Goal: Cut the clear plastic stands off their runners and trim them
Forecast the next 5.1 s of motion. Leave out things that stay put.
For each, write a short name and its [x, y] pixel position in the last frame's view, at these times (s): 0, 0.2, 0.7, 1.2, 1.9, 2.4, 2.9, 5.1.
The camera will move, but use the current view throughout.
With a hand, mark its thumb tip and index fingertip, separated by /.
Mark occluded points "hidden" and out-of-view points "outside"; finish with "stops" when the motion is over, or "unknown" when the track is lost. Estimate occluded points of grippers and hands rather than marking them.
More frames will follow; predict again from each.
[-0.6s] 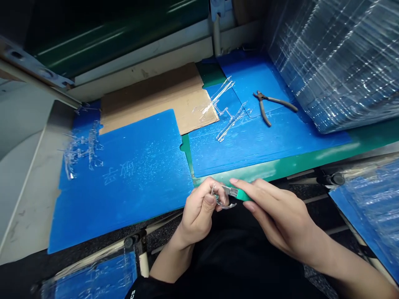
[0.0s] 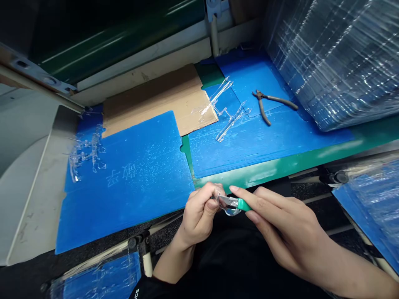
green utility knife: [242, 204] [243, 203] [250, 175] [261, 193] [264, 176] [249, 195] [253, 195] hidden
clear plastic stand: [224, 204] [225, 204] [223, 198] [205, 179] [220, 178] [215, 188] [217, 188] hidden
left hand: [218, 202]/[222, 208] [218, 202]/[225, 205] [217, 197]/[226, 201] [168, 162]/[189, 168] [223, 182]/[230, 179] [225, 193]/[219, 189] [226, 195]/[220, 192] [212, 116]/[205, 116]
right hand: [252, 212]/[232, 190] [253, 212]/[233, 190] [253, 181]/[240, 169] [237, 189]/[236, 190] [239, 185]/[239, 159] [252, 200]/[240, 186] [256, 203]/[244, 190] unknown

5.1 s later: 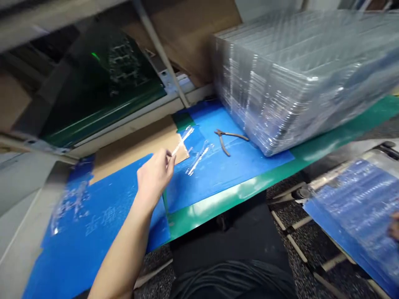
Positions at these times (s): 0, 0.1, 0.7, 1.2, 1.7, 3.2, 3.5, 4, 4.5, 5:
green utility knife: hidden [302, 196] [203, 141] [205, 141] stops
grey-handled cutting pliers: [226, 139] [226, 139] [226, 139] [207, 176] [172, 241] [177, 226] [199, 232] [213, 235] [197, 224] [185, 231]
clear plastic stand: [181, 143] [182, 139] [113, 202] [106, 261] [88, 259] [154, 213] [157, 204] [153, 198] stops
clear plastic stand: [199, 159] [199, 159] [167, 185] [158, 215] [151, 198] [209, 179] [209, 179] [215, 178] [181, 199] [174, 208]
clear zigzag plastic runner: hidden hidden [156, 181] [161, 215] [157, 205] [207, 187] [207, 187] [206, 190] [204, 188] [195, 198]
left hand: [176, 158]/[172, 157] [180, 145]/[174, 142] [120, 187]/[129, 189] [125, 238]/[118, 239] [108, 239]/[113, 244] [160, 204]/[162, 211] [159, 186]/[155, 189] [202, 179]/[202, 175] [179, 198]/[180, 209] [168, 208]/[171, 219]

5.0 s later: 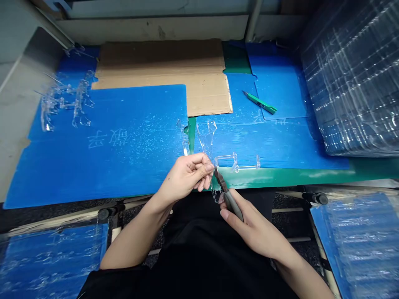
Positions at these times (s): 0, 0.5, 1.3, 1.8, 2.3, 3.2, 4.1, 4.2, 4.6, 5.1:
green utility knife: [260, 103] [260, 103] [260, 103] [260, 103] [260, 103] [248, 99] [247, 170] [248, 174] [251, 191] [244, 203]
grey-handled cutting pliers: [226, 194] [228, 194] [238, 183] [271, 197] [277, 152] [284, 94] stops
clear plastic stand: [212, 164] [212, 165] [224, 159] [222, 148] [222, 150] [217, 150] [204, 162] [209, 173] [213, 195] [211, 190]
clear zigzag plastic runner: [236, 163] [237, 166] [254, 148] [254, 148] outside hidden hidden hidden hidden hidden
left hand: [217, 163]/[209, 175] [218, 167]/[209, 177] [239, 160]/[221, 171] [237, 146]/[233, 128] outside [232, 131]/[212, 145] [205, 175]/[210, 156] [206, 182]/[217, 173] [220, 200]/[224, 190] [224, 197]/[223, 192]
right hand: [220, 209]/[222, 210] [220, 209]/[223, 211] [232, 194]/[233, 198] [264, 207]/[257, 211] unknown

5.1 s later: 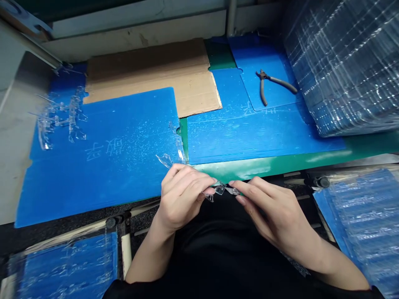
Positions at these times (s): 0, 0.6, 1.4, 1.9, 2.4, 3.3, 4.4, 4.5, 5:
green utility knife: [239, 194] [239, 190] [259, 182] [251, 175] [238, 190] [243, 210] [258, 191] [260, 186] [269, 177]
clear plastic stand: [206, 184] [206, 185] [219, 193] [218, 195] [221, 194] [224, 209] [191, 173] [198, 174] [203, 162]
left hand: [216, 189]/[216, 184] [215, 187]/[218, 184] [221, 193]/[228, 195] [219, 197]/[227, 197] [216, 193]/[225, 203] [221, 209]/[225, 214] [157, 160]/[173, 158] [160, 158]/[180, 159] [182, 174]/[167, 146]
right hand: [240, 197]/[229, 185] [240, 195]/[231, 185] [233, 181]/[233, 196] [235, 179]/[232, 184] [242, 196]/[231, 176] [254, 215]/[235, 192] [235, 192]/[235, 179] [235, 186]/[235, 176] [244, 172]/[243, 174]

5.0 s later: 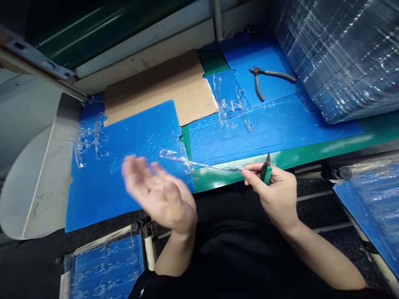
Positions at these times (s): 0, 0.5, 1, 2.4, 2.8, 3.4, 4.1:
green utility knife: [267, 173] [247, 179] [235, 196] [201, 200] [168, 206] [177, 208] [333, 206]
clear plastic stand: [203, 165] [198, 181] [199, 186] [148, 208] [12, 293] [92, 248] [302, 202]
left hand: [176, 178]/[161, 155] [210, 188]/[212, 181] [210, 192]/[207, 184] [115, 214]/[96, 192] outside/[13, 288] [76, 245]/[88, 245] [295, 208]/[302, 202]
right hand: [240, 170]/[240, 172] [239, 188]/[233, 175] [237, 199]/[232, 195] [181, 200]/[193, 196] [153, 217]/[168, 213] [158, 219]/[166, 211] [320, 198]/[297, 198]

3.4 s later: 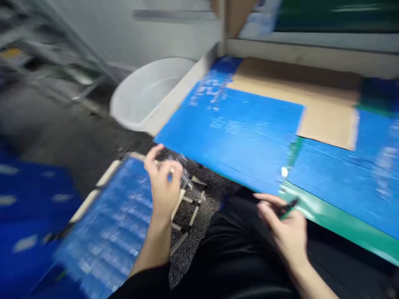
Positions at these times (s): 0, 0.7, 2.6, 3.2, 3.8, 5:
green utility knife: [285, 211] outside hidden outside outside outside
clear plastic stand: [288, 164] [288, 164] [288, 164] [297, 151] [329, 198] [341, 229]
clear plastic stand: [184, 174] outside hidden hidden hidden hidden
left hand: [179, 163]/[182, 169] outside [381, 148]/[398, 159] [305, 152]/[297, 152] [335, 208]/[341, 206] [371, 247]/[358, 236]
right hand: [256, 203]/[253, 199] outside unknown

